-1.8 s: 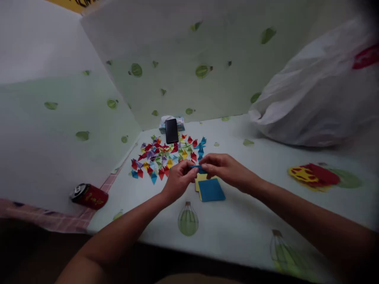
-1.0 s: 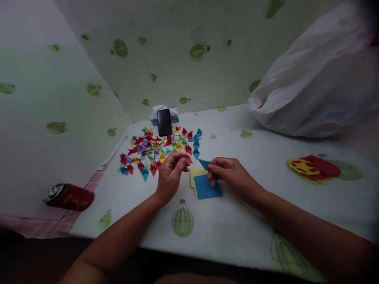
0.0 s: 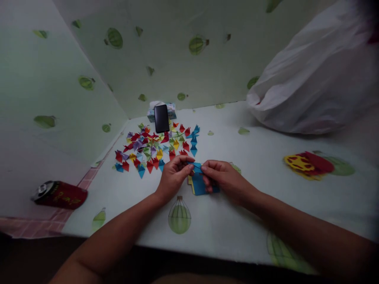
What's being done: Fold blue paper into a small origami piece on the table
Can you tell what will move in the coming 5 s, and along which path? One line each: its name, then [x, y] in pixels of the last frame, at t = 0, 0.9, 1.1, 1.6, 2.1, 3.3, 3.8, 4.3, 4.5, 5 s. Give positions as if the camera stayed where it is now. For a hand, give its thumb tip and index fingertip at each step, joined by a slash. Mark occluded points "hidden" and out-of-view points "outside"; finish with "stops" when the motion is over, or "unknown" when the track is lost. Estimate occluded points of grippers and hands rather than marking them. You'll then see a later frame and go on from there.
small blue folded origami paper: [197, 168] [198, 164] [196, 164] [200, 167] [199, 166] [198, 167] [198, 168] [199, 171] [199, 172] [199, 177]
left hand: [195, 165]/[193, 161] [194, 163]/[190, 164] [194, 164]/[189, 163] [198, 166]/[194, 166] [197, 165]/[192, 161] [197, 167]/[195, 164] [197, 167]/[192, 159] [199, 168]/[194, 171] [199, 169]/[195, 172] [201, 171]/[196, 175]
right hand: [198, 167]/[205, 178] [204, 160]/[206, 168] [200, 166]/[203, 169] [202, 165]/[206, 170] [201, 164]/[206, 171] [199, 166]/[203, 174] [199, 167]/[202, 173] [200, 165]/[202, 173] [199, 169]/[203, 175] [199, 169]/[203, 175]

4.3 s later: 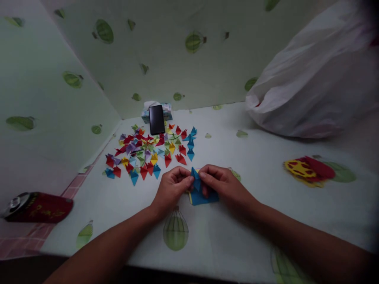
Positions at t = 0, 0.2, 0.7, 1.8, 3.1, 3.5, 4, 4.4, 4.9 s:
left hand: [197, 176]/[191, 178] [197, 177]/[192, 179] [199, 179]/[193, 182] [196, 174]/[193, 177] [198, 177]/[195, 172] stops
right hand: [197, 173]/[199, 181] [197, 176]/[200, 182] [196, 177]/[201, 183] [199, 173]/[203, 182] [198, 173]/[203, 180] [199, 175]/[198, 171] stops

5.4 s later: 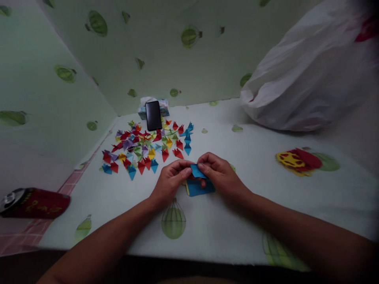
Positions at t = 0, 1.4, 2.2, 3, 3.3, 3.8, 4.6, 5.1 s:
small blue folded origami paper: [197, 171] [197, 173] [196, 173] [192, 171] [194, 175] [193, 179] stops
left hand: [192, 169]/[194, 165] [191, 169]/[194, 168] [191, 169]/[190, 170] [192, 170]/[190, 172] [191, 173]/[193, 175] stops
right hand: [196, 165]/[199, 167] [196, 167]/[198, 170] [199, 168]/[200, 172] [196, 170]/[196, 175] [198, 172]/[197, 177] stops

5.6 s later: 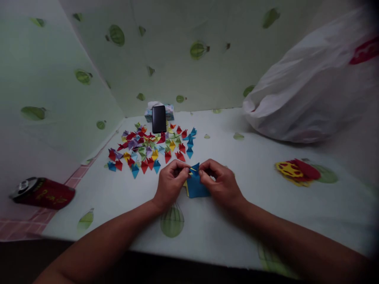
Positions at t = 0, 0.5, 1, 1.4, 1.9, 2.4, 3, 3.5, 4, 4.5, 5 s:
left hand: [190, 169]/[190, 170] [195, 173]/[195, 166] [192, 172]/[194, 171] [193, 173]/[193, 173] [192, 173]/[193, 171] [192, 173]/[191, 173] [194, 176]/[195, 165] [192, 173]/[193, 173] stops

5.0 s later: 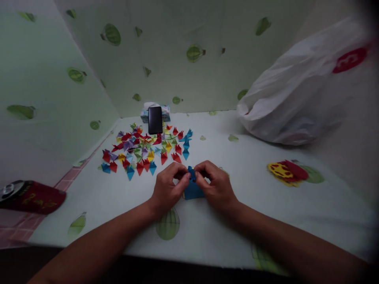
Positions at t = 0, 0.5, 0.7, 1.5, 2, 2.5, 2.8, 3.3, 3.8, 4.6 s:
small blue folded origami paper: [191, 174] [188, 174] [189, 176] [191, 174] [194, 171] [189, 170] [191, 170] [192, 180] [190, 182] [189, 181]
left hand: [189, 174]/[187, 176] [183, 174]/[184, 170] [183, 176]/[187, 171] [183, 174]/[187, 170] [189, 174]/[188, 166] [183, 174]/[186, 167] [184, 172]/[190, 168] [187, 175]/[188, 164] [189, 175]/[189, 175] [191, 174]/[188, 176]
right hand: [198, 173]/[197, 177] [194, 175]/[194, 177] [194, 179]/[192, 175] [199, 174]/[201, 179] [199, 173]/[203, 179] [193, 180]/[197, 185] [194, 178]/[198, 177] [196, 175]/[197, 180] [193, 177]/[195, 182] [188, 175]/[191, 182]

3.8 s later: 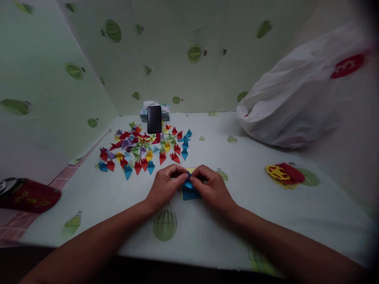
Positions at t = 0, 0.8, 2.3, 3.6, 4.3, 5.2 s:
right hand: [192, 177]/[194, 182] [187, 175]/[190, 182] [192, 171]/[195, 178] [190, 175]/[194, 182] [189, 177]/[193, 185] [187, 179]/[189, 176]

